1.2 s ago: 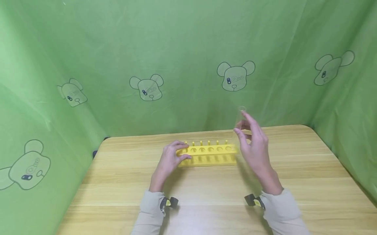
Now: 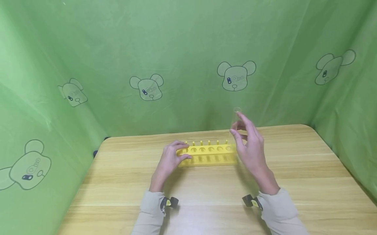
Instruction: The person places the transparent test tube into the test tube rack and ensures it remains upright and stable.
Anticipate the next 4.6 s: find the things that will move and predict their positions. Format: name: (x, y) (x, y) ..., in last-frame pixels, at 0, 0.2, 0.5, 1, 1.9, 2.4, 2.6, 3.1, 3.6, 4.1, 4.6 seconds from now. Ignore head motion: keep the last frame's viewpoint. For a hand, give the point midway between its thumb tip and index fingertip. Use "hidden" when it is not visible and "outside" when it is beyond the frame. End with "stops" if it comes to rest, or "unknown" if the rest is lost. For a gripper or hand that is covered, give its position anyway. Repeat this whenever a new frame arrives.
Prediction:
transparent test tube: (234, 127) (233, 127) (232, 127) (230, 128) (225, 130) (222, 130) (221, 131) (220, 131) (218, 131) stops
right hand: (242, 121) (242, 122) (241, 122) (240, 122) (234, 123) (231, 124) (231, 124) (229, 125) (227, 125) (226, 125) (224, 126)

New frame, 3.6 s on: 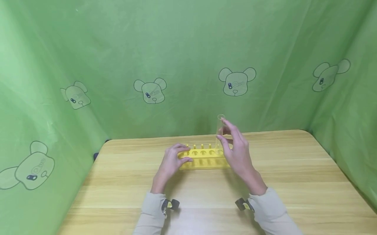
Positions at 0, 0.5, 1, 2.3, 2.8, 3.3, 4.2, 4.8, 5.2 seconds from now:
transparent test tube: (219, 134) (218, 134) (217, 135) (215, 135) (214, 136) (214, 136) stops
right hand: (228, 128) (227, 128) (225, 128) (224, 129) (223, 130) (223, 131) (222, 132) stops

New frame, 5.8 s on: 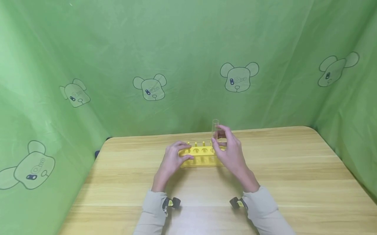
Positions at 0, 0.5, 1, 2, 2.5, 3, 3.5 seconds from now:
right hand: (223, 133) (222, 135) (222, 137) (222, 140) stops

